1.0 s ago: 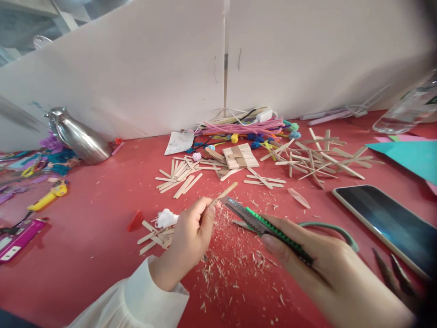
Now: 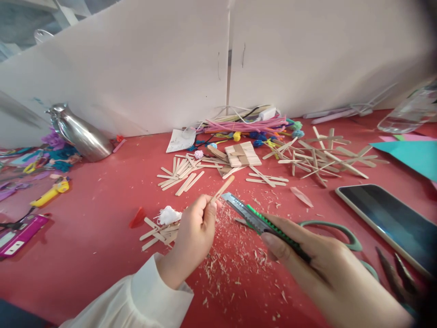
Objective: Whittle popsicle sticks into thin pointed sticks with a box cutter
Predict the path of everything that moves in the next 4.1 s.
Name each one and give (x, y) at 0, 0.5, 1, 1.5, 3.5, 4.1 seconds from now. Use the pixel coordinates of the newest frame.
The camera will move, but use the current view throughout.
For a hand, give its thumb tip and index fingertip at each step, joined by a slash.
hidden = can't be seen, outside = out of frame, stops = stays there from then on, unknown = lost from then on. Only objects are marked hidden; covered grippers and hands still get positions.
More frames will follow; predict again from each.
wooden popsicle stick: (220, 191) (224, 193) (223, 193) (223, 192) (236, 212) (227, 205)
green box cutter: (270, 229) (270, 235) (268, 230) (268, 228) (279, 195) (278, 205)
scissors with gray-green handles: (305, 236) (305, 236) (305, 236) (305, 236) (305, 236) (294, 238)
left hand: (215, 201)/(217, 213) (217, 204)/(217, 217) (217, 204)/(222, 211) (219, 203)/(224, 211) (232, 218)/(225, 230) (220, 208)/(221, 223)
right hand: (263, 236)/(264, 247) (258, 232)/(272, 258) (258, 234)/(268, 254) (260, 236)/(272, 256) (275, 207)/(271, 198) (318, 236)/(296, 220)

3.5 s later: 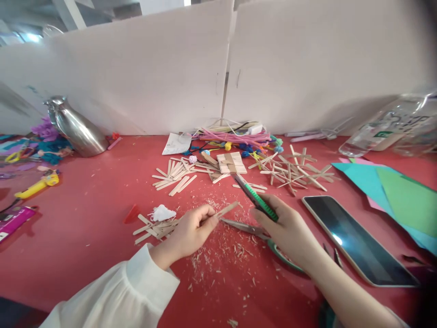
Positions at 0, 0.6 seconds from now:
wooden popsicle stick: (223, 212) (215, 206)
left hand: (219, 217)/(212, 227) (209, 208)/(209, 221)
right hand: (254, 209)/(252, 202) (284, 234)/(270, 221)

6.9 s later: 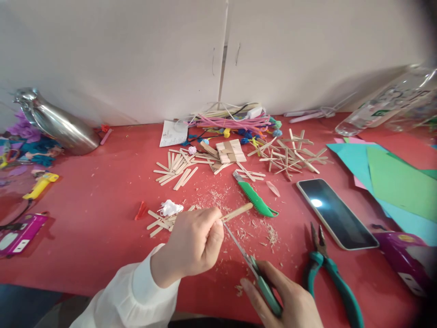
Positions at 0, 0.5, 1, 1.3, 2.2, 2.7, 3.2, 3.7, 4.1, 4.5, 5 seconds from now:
wooden popsicle stick: (232, 215) (219, 189) (213, 169) (209, 166) (213, 166) (191, 157) (211, 170) (215, 177) stops
scissors with gray-green handles: (252, 264) (244, 236) (243, 208) (237, 201) (236, 203) (238, 217) (242, 226) (240, 227) (240, 228) (240, 229) (237, 227)
left hand: (221, 220)/(211, 236) (211, 195)/(200, 210) (209, 178)/(203, 192) (206, 172)/(204, 182) (205, 174)/(207, 183) (190, 167)/(192, 176) (203, 177)/(203, 183) (207, 181)/(204, 189) stops
right hand: (244, 277)/(248, 272) (238, 244)/(241, 242) (244, 218)/(244, 215) (237, 209)/(237, 205) (234, 211)/(234, 208) (239, 225)/(237, 226) (235, 240)/(241, 242) (230, 243)/(243, 245) (231, 242)/(238, 245) stops

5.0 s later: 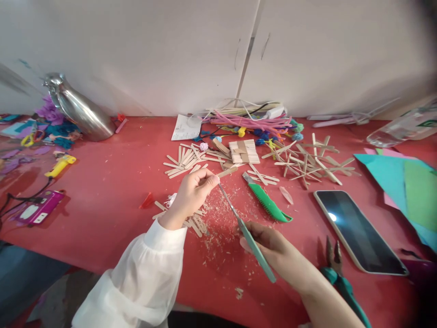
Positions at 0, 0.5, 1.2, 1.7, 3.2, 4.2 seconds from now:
wooden popsicle stick: (225, 173) (223, 173) (228, 177) (222, 168) (240, 201) (240, 204)
scissors with gray-green handles: (244, 229) (244, 228) (245, 223) (243, 210) (248, 220) (248, 220)
left hand: (220, 177)/(215, 188) (218, 176)/(214, 187) (224, 183)/(217, 194) (213, 171)/(212, 182) (239, 197)/(229, 209) (235, 203)/(232, 214)
right hand: (237, 241)/(242, 245) (244, 236)/(235, 228) (230, 226)/(238, 227) (233, 212)/(239, 219) (248, 199)/(243, 199) (252, 199)/(249, 199)

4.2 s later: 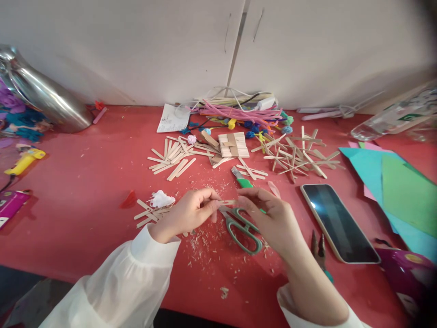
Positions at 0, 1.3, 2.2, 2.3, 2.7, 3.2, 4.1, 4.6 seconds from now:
wooden popsicle stick: (227, 202) (210, 204) (221, 217) stops
green box cutter: (247, 186) (243, 216) (233, 246) (231, 247) (232, 248) (231, 249) (225, 247) (222, 241)
left hand: (221, 201)/(219, 213) (204, 202)/(203, 210) (210, 218)/(209, 223) (211, 219)/(209, 222) (211, 217)/(211, 222) (211, 216)/(213, 220) (210, 215)/(211, 222) (209, 214)/(209, 221)
right hand: (240, 197)/(236, 196) (251, 228)/(243, 211) (243, 266)/(238, 236) (242, 266)/(236, 236) (244, 265)/(241, 239) (242, 265)/(239, 240) (241, 267)/(233, 236) (238, 263)/(233, 236)

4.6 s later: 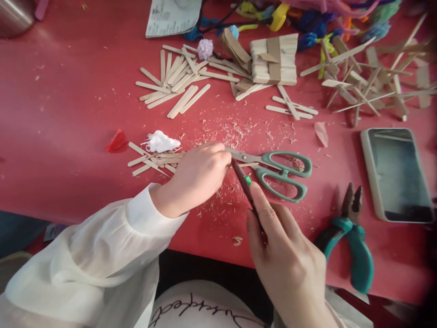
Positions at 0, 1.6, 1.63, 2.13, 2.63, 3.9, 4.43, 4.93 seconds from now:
wooden popsicle stick: (241, 165) (251, 154) (251, 153) (250, 148) (249, 148) (244, 149) (239, 152) (244, 150)
green box cutter: (251, 195) hidden hidden (274, 207) hidden (266, 202) (261, 198) (261, 199)
left hand: (222, 162)/(221, 170) (230, 162)/(230, 161) (230, 162)/(230, 161) (231, 160)/(230, 161) (227, 159)/(229, 161) (221, 159)/(225, 162) stops

